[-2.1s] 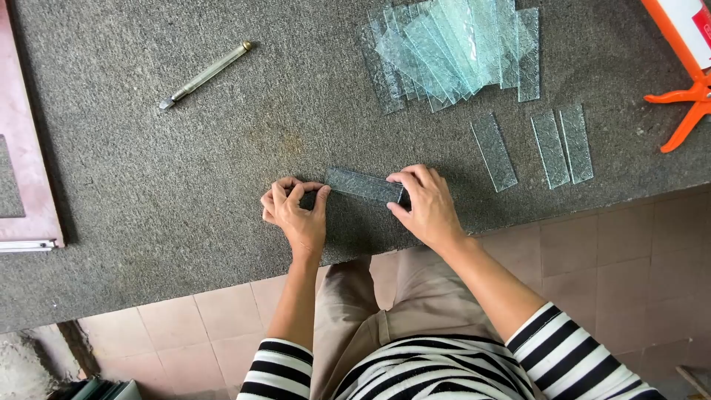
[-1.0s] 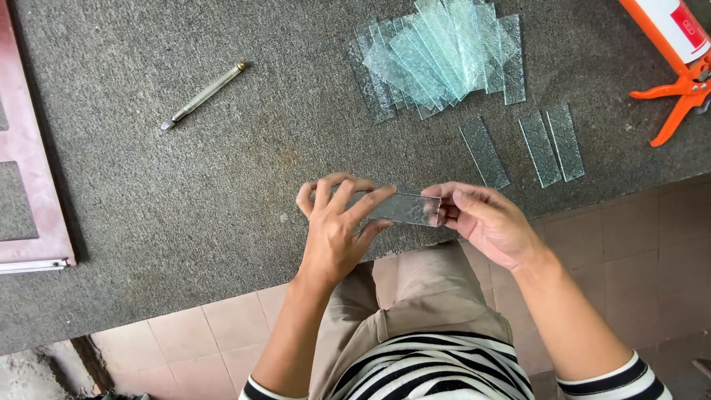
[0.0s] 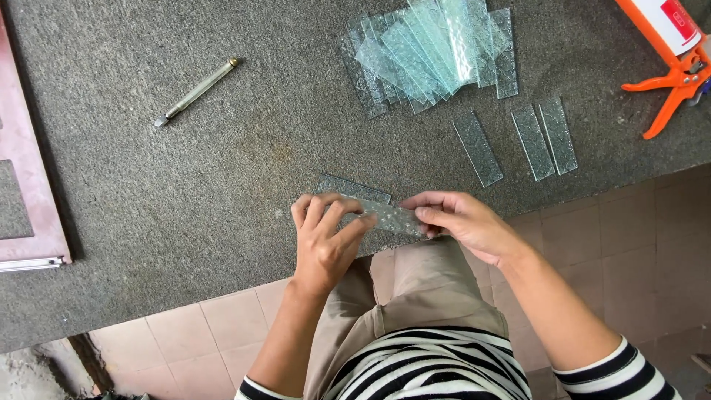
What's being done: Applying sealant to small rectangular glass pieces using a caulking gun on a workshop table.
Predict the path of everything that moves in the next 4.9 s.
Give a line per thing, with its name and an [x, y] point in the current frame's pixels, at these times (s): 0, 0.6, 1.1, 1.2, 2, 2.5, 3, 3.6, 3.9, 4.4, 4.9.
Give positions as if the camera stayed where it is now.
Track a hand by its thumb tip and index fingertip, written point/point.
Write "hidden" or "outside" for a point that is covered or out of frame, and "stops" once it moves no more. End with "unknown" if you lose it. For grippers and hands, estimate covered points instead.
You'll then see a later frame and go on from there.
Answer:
textured rectangular glass strip: [387, 218] [415, 197] [427, 194] [427, 194] [364, 195] [350, 201] stops
textured rectangular glass strip: [354, 191] [354, 191] [354, 209] [353, 214] [350, 208] stops
left hand: [366, 213]/[374, 223] [343, 212]/[350, 186] [343, 213]/[344, 203] [344, 225]/[341, 213] [325, 214]/[301, 190] [318, 209]/[310, 209] [322, 214]/[309, 209] [315, 210]/[308, 211] stops
right hand: [417, 215]/[402, 210] [445, 202]/[438, 198] [456, 200]/[450, 198] [455, 201]/[450, 199] [393, 192]/[389, 189] [374, 196]/[370, 193] [389, 184]/[379, 178] [390, 199]/[385, 191] stops

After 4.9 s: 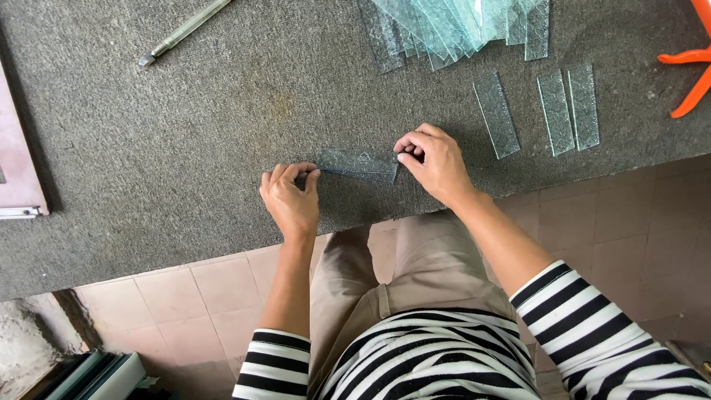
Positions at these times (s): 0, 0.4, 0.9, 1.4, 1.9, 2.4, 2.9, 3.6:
left hand: [317, 171]/[313, 170] [318, 172]/[313, 172] [317, 171]/[312, 172] [317, 173]/[312, 173] [317, 211]/[284, 170] [320, 210]/[285, 170] [318, 212]/[284, 173] [338, 226]/[299, 213]
right hand: [401, 159]/[399, 153] [400, 159]/[399, 154] [400, 159]/[398, 154] [400, 159]/[399, 154] [449, 197]/[455, 163] [440, 217]/[452, 169] [438, 215]/[452, 166] outside

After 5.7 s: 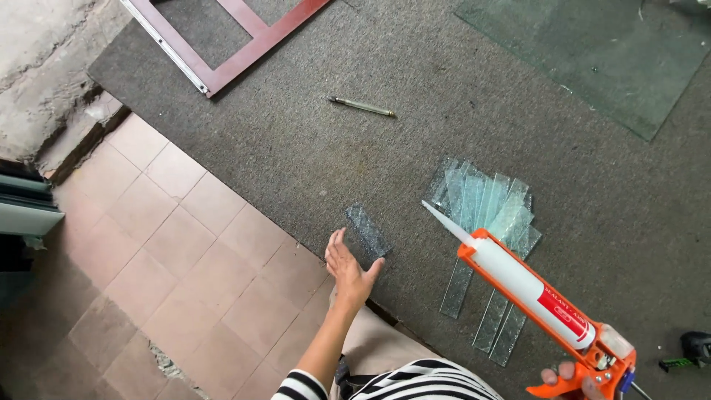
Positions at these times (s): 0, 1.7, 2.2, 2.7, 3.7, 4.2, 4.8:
textured rectangular glass strip: [368, 230] [368, 230] [368, 230] [368, 230] [368, 233] [359, 232] [316, 284]
orange caulking gun with sealant tube: [552, 308] hidden hidden [539, 317] [527, 309] [526, 303] [453, 274]
left hand: [382, 262]/[347, 227] [345, 219]/[343, 211] [344, 214]/[343, 212] [343, 212]/[343, 211] [382, 257]/[355, 203] [376, 257]/[343, 207] [342, 303]/[291, 267]

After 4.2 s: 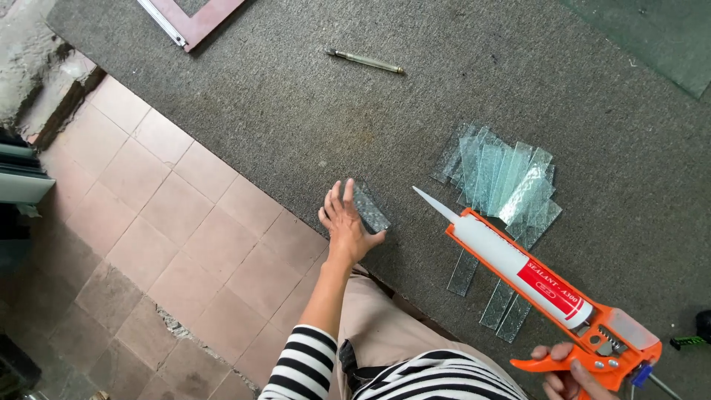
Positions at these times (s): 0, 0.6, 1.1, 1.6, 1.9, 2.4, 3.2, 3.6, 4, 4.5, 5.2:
textured rectangular glass strip: [366, 208] [321, 264] [326, 271] [328, 268] [329, 267] [328, 266] [328, 265] [328, 264] [330, 259] [361, 225] [356, 232]
orange caulking gun with sealant tube: [547, 287] [470, 255] [463, 254] [464, 249] [464, 249] [465, 248] [468, 250] [469, 250] [485, 252] [655, 276] [639, 292]
left hand: [384, 235]/[348, 181] [348, 284]/[292, 247] [350, 294]/[299, 254] [353, 291]/[303, 252] [354, 290]/[304, 251] [354, 289]/[303, 251] [355, 289]/[304, 250] [354, 287]/[304, 249] [357, 282]/[307, 242] [383, 255]/[344, 206] [380, 259]/[342, 209]
right hand: [572, 363]/[552, 355] [495, 312]/[484, 314] [486, 306]/[477, 310] [486, 301]/[477, 305] [486, 299]/[480, 307] [487, 297]/[485, 311] [488, 298]/[486, 312] [488, 299]/[488, 314] [544, 312]/[518, 290] [704, 344]/[676, 325] [591, 353]/[636, 331]

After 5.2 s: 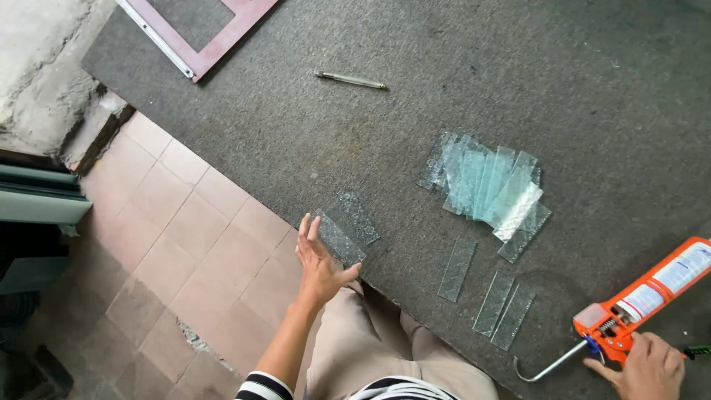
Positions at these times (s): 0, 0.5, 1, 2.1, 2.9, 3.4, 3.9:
textured rectangular glass strip: [338, 239] [366, 228] [361, 212] [353, 207] stops
orange caulking gun with sealant tube: [644, 300] [625, 310] stops
left hand: [360, 265]/[320, 217] [383, 262]/[357, 209] [376, 248]/[341, 195] [335, 201]/[325, 192] [331, 194]/[328, 193] stops
right hand: [595, 366]/[641, 342] [389, 233]/[387, 227] [367, 211]/[368, 209] [363, 205]/[364, 204] stops

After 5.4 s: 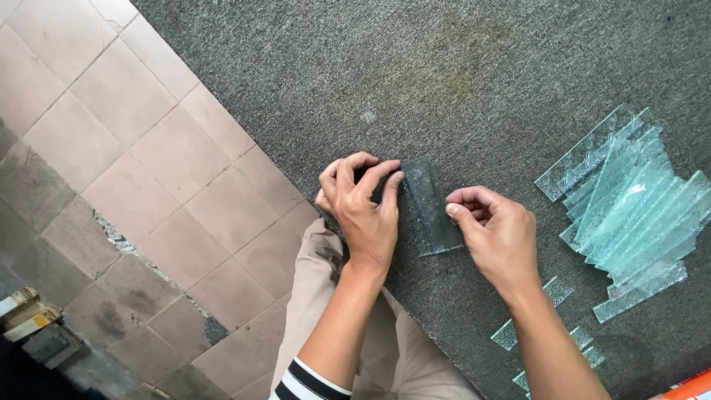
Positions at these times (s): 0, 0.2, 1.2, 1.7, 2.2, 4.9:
right hand: [450, 205]/[448, 200] [450, 205]/[448, 200] [449, 206]/[448, 200] [450, 205]/[449, 199] [435, 209]/[447, 198] unknown

